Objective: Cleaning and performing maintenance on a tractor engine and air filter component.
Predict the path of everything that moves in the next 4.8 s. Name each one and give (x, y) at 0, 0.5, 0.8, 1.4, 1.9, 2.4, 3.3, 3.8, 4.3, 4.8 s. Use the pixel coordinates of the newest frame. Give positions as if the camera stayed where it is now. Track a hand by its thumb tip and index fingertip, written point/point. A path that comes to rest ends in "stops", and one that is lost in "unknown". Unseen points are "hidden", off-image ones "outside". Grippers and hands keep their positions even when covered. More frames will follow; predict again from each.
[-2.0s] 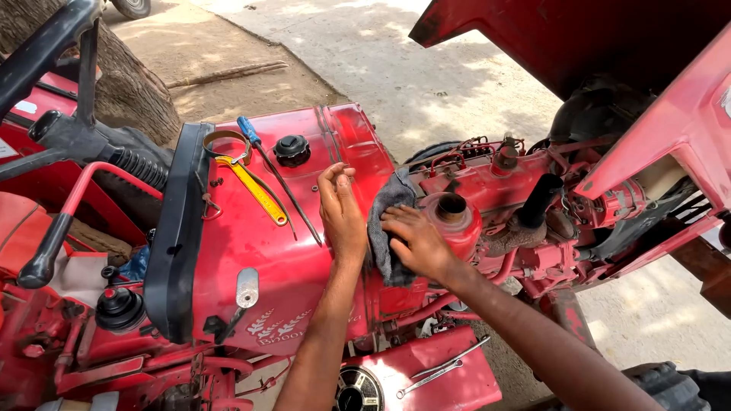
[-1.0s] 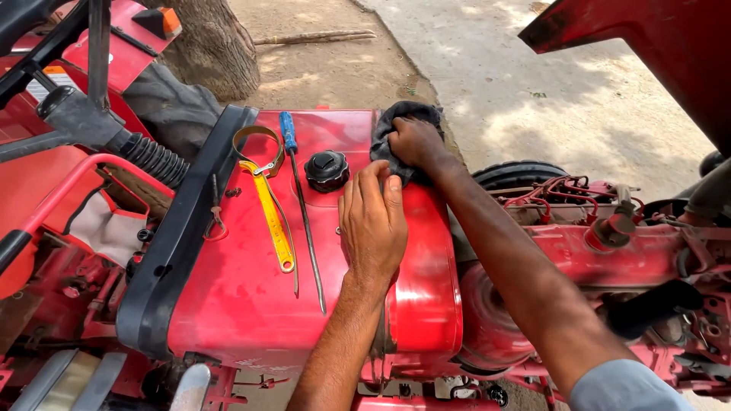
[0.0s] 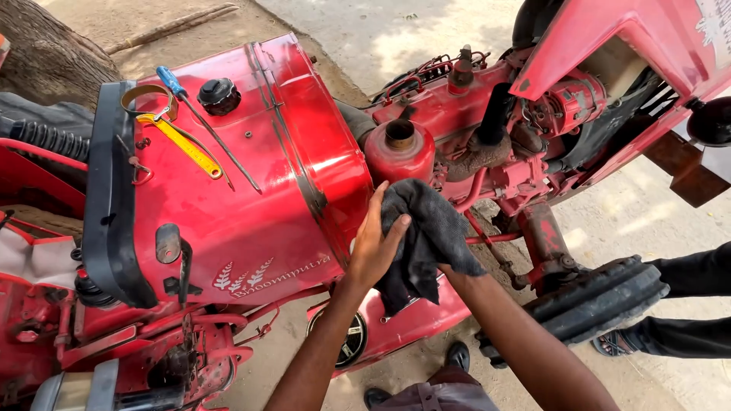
dark grey cloth rag: (420, 237) (403, 151) (388, 137) (439, 187) (414, 137) (416, 175) (433, 162) (436, 195) (434, 171) (411, 214)
left hand: (396, 209)/(384, 186) (367, 127)/(361, 113) (362, 125)/(352, 111) (377, 129)/(372, 115) (383, 131)/(372, 117) (383, 132)/(374, 117) (383, 127)/(375, 115) (380, 127)/(373, 116) (383, 123)/(376, 112) (382, 129)/(374, 120)
right hand: (422, 199)/(406, 193) (383, 181)/(380, 158) (359, 168)/(353, 144) (453, 219)/(432, 212) (397, 121)/(384, 129) (411, 205)/(397, 188) (436, 158)/(426, 139) (418, 200)/(430, 182) (438, 152)/(431, 145) (400, 227)/(419, 199)

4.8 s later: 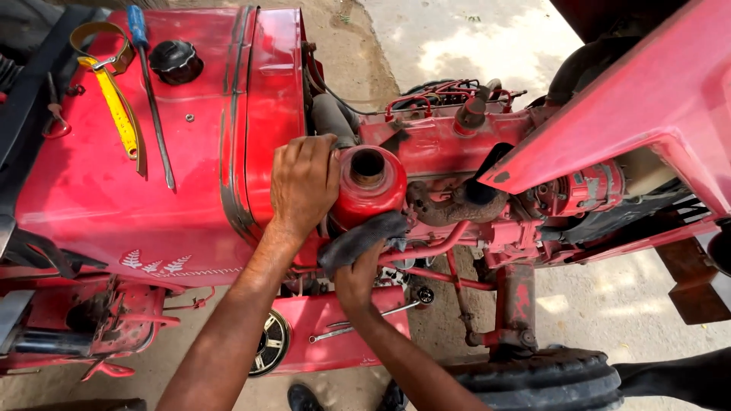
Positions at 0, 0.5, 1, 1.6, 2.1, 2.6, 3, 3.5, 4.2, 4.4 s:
dark grey cloth rag: (362, 240) (408, 184) (384, 202) (397, 212) (437, 265) (415, 258) (419, 262) (418, 256) (397, 237) (375, 285)
left hand: (337, 149)/(331, 135) (345, 190)/(346, 173) (375, 283)/(379, 280) (369, 300)/(374, 300) (374, 281)/(378, 279) (375, 245)/(374, 252) (380, 246)/(378, 255) (377, 257)/(379, 258) (372, 269)/(375, 263) (362, 269)/(369, 265)
right hand: (345, 250)/(378, 227) (411, 157)/(413, 151) (345, 238)/(335, 215) (374, 243)/(351, 225) (459, 248)/(450, 236) (412, 236)/(413, 219) (415, 238)/(422, 231) (425, 214)/(422, 200) (414, 224)/(421, 207) (397, 271)/(389, 253)

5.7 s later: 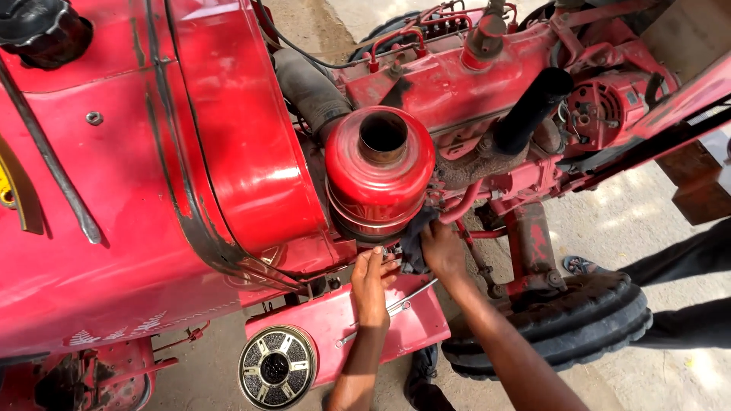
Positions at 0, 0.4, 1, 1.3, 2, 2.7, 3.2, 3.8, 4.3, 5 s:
dark grey cloth rag: (416, 240) (414, 229) (422, 209) (420, 240) (433, 241) (474, 183) (431, 236) (361, 300) (374, 321) (364, 274)
long steel ring spanner: (402, 300) (402, 300) (402, 300) (402, 300) (402, 300) (402, 300) (402, 300) (412, 296) (409, 289) (535, 376)
left hand: (380, 251)/(387, 254) (381, 246)/(386, 253) (393, 245)/(396, 237) (394, 245)/(399, 237) (376, 264)/(391, 253) (367, 259)/(382, 244) (359, 269)/(377, 259) (353, 294)/(357, 282) (348, 322)/(366, 321) (363, 287)/(352, 281)
right hand: (427, 220)/(429, 226) (418, 226)/(429, 229) (415, 222)/(418, 223) (429, 256)/(427, 241) (437, 281)/(424, 256) (476, 212)/(472, 199) (441, 242)/(435, 241) (433, 281)/(425, 278) (425, 281)/(419, 272) (514, 345)/(492, 321)

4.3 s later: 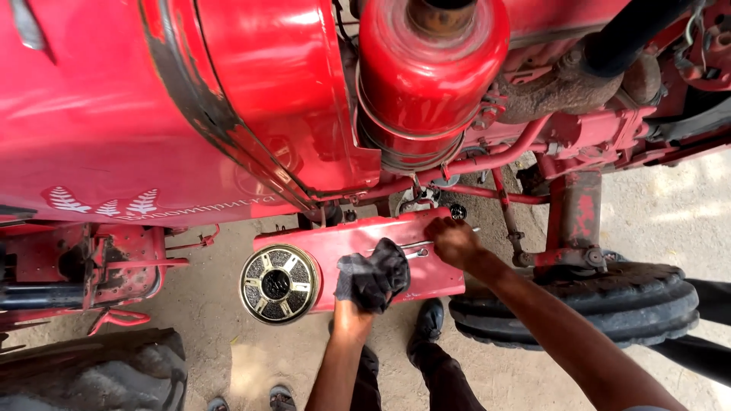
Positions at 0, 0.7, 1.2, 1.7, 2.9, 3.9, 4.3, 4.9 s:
dark grey cloth rag: (375, 275) (375, 228) (366, 253) stops
long steel ring spanner: (420, 243) (508, 298) (455, 202) (473, 191) (471, 203) (447, 231) (459, 209) (450, 225)
left hand: (347, 265)/(366, 269) (369, 231)/(359, 224) (427, 199)/(431, 186) (502, 97)/(518, 68) (402, 149)/(447, 84) (404, 208)/(408, 201) (408, 200)/(412, 193) (397, 193)/(410, 194)
right hand: (437, 244)/(433, 232) (528, 323)/(508, 293) (453, 223)/(462, 182) (464, 191)/(467, 160) (492, 218)/(463, 194) (453, 240)/(433, 220) (478, 225)/(444, 200) (443, 220)/(421, 192)

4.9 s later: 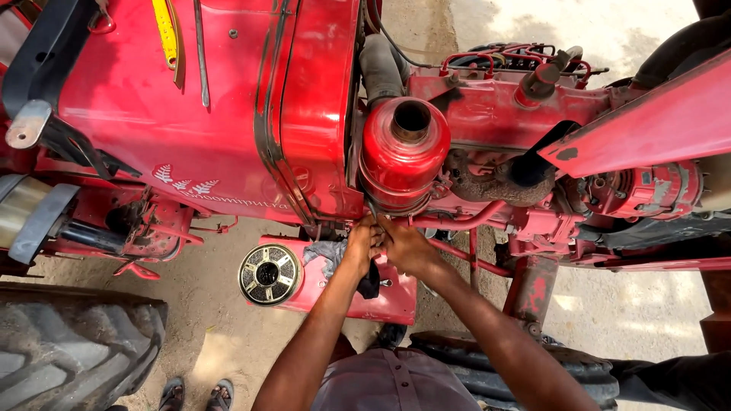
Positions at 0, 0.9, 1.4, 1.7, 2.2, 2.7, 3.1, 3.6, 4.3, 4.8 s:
long steel ring spanner: (394, 243) (424, 244) (452, 237) (459, 239) (441, 250) (463, 243) (446, 246) (420, 248) (437, 252) (486, 220)
left hand: (371, 215)/(381, 219) (374, 217)/(384, 216) (398, 216)/(409, 227) (418, 217)/(433, 231) (408, 217)/(421, 224) (415, 218)/(438, 218) (406, 214)/(425, 220) (393, 221)/(404, 222) (411, 228)/(422, 230) (435, 214)/(449, 220)
right hand: (387, 236)/(380, 214) (410, 233)/(400, 227) (451, 237)/(441, 236) (448, 227)/(443, 233) (438, 245)/(420, 230) (450, 234)/(440, 228) (428, 243)/(422, 228) (416, 248)/(408, 224) (436, 254)/(423, 232) (466, 216)/(457, 217)

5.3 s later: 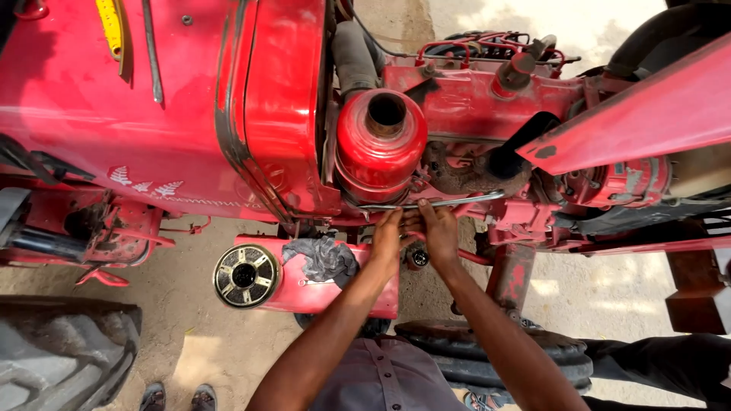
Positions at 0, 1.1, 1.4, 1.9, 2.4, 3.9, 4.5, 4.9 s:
long steel ring spanner: (434, 203) (428, 205) (444, 191) (450, 183) (451, 199) (399, 222) (377, 252) (439, 214)
left hand: (399, 209)/(409, 212) (388, 206)/(405, 211) (396, 211)/(409, 211) (396, 212)/(407, 210) (396, 211)/(406, 210) (375, 210)/(390, 210) (375, 200)/(394, 206) (383, 197)/(398, 208)
right hand: (424, 199)/(414, 207) (417, 199)/(407, 209) (434, 186)/(427, 197) (435, 180)/(429, 190) (430, 193)/(429, 197) (397, 212)/(398, 204) (380, 231)/(373, 221) (402, 205)/(400, 209)

